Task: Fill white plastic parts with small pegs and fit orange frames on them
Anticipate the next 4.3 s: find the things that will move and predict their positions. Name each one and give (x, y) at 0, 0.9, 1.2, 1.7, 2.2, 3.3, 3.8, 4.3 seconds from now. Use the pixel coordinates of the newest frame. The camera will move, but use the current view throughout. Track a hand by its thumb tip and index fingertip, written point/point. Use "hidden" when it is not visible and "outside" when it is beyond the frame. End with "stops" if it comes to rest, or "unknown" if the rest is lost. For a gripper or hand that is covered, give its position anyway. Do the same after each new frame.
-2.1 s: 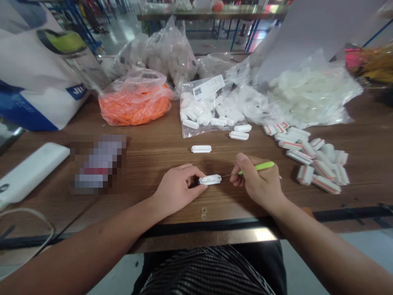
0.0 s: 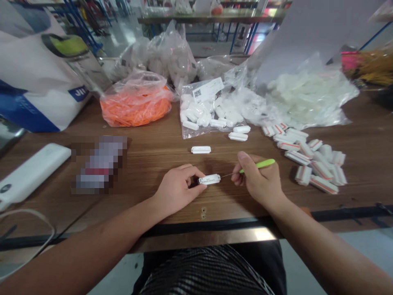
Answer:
green-handled pick tool: (256, 167) (252, 170) (251, 167) (258, 163) (268, 154) hidden hidden hidden
bag of orange frames: (137, 102) (137, 102) (137, 102) (137, 102) (137, 102) (132, 99) (151, 103) (150, 107)
right hand: (239, 152)/(235, 174) (234, 155)/(232, 177) (234, 155)/(231, 177) (237, 155)/(236, 171) (275, 153)/(260, 149) (170, 101)/(162, 100) (190, 109)/(187, 111) (173, 107)/(175, 103)

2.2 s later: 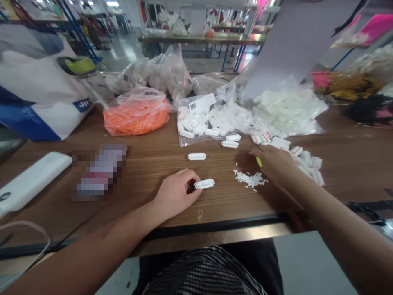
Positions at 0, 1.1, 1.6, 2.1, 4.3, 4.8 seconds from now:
green-handled pick tool: (258, 160) hidden hidden hidden (265, 156) (265, 156)
bag of orange frames: (138, 114) (136, 111) (154, 115) (152, 119) (155, 119) (155, 119)
right hand: (264, 159)/(251, 156) (169, 113)/(162, 112) (187, 120)/(185, 122) (172, 118)/(174, 115) (288, 169)/(287, 170) (296, 171)/(288, 166)

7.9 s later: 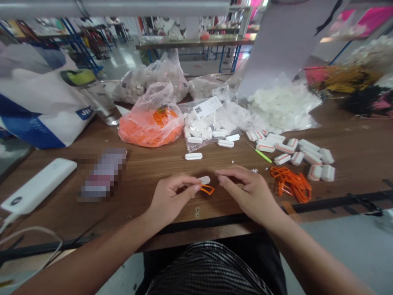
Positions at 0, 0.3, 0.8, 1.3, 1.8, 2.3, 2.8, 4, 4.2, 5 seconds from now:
orange plastic frame: (207, 189) (201, 183) (216, 165) (215, 167) (205, 173) (203, 176) (203, 176) (200, 177) (203, 179) (198, 176)
left hand: (200, 188)/(202, 186) (196, 180)/(194, 178) (204, 190)/(205, 177) (202, 181)/(203, 168) (203, 183)/(202, 171) (204, 183)/(204, 171) (206, 185)/(206, 173) (204, 185)/(204, 171) (205, 187)/(205, 171) (202, 181)/(201, 169)
right hand: (218, 180)/(212, 175) (206, 181)/(203, 186) (221, 165)/(222, 171) (219, 169)/(220, 175) (211, 175)/(212, 183) (209, 178)/(209, 183) (208, 180)/(201, 177) (207, 180)/(199, 177) (206, 178)/(202, 177) (207, 183)/(206, 184)

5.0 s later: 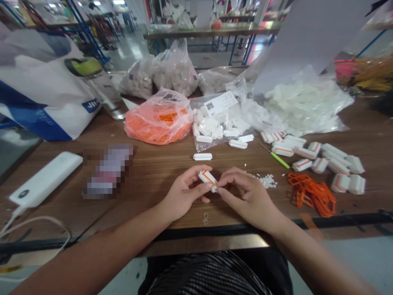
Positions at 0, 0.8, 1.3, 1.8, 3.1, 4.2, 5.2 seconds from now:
white plastic part: (208, 180) (209, 181) (209, 181) (211, 183) (216, 197) (218, 199) (210, 180)
orange plastic frame: (209, 179) (209, 182) (209, 182) (209, 183) (214, 197) (218, 199) (211, 179)
left hand: (214, 186)/(212, 171) (212, 185)/(213, 166) (213, 186)/(211, 163) (214, 190)/(214, 168) (211, 191)/(221, 177) (216, 195)/(222, 178) (209, 184)/(211, 170)
right hand: (220, 188)/(218, 190) (221, 186)/(220, 191) (219, 187)/(218, 192) (217, 187)/(220, 192) (217, 189)/(217, 192) (215, 190)/(214, 186) (217, 188)/(208, 176)

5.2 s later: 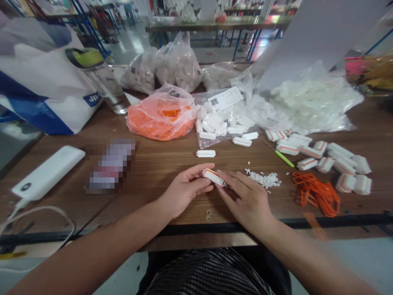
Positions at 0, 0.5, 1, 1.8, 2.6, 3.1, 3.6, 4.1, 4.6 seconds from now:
white plastic part: (214, 177) (213, 176) (215, 191) (248, 168) hidden hidden hidden hidden hidden
orange plastic frame: (214, 175) (213, 175) (215, 188) (247, 165) hidden hidden hidden hidden hidden
white plastic part: (242, 142) (242, 142) (242, 142) (242, 142) (242, 141) (217, 174) (210, 174) (215, 183) (209, 178)
left hand: (212, 181)/(214, 166) (213, 182)/(215, 169) (215, 193)/(223, 179) (213, 182)/(215, 166) (214, 188)/(218, 181) (216, 184)/(209, 164) (212, 183)/(210, 163) (210, 180)/(217, 176) (204, 184)/(208, 177)
right hand: (221, 185)/(212, 173) (223, 186)/(215, 173) (219, 189)/(214, 191) (249, 171)/(244, 165) (245, 145)/(242, 142) (222, 182)/(218, 178) (219, 188)/(214, 180) (262, 169)/(259, 172) (265, 170)/(267, 175)

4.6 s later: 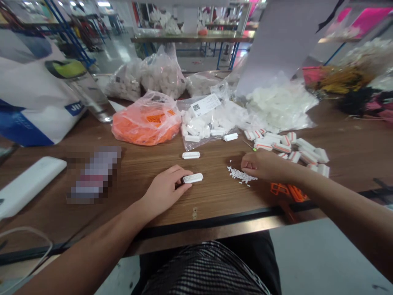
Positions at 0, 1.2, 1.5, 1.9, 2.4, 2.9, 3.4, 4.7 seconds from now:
left hand: (190, 184)/(194, 178) (193, 188)/(191, 185) stops
right hand: (246, 168)/(247, 172) (193, 180)/(194, 184) (194, 180)/(194, 184) (194, 186)/(200, 191) (233, 160)/(233, 163) (233, 162)/(235, 167) (191, 181)/(194, 186) (233, 166)/(233, 171)

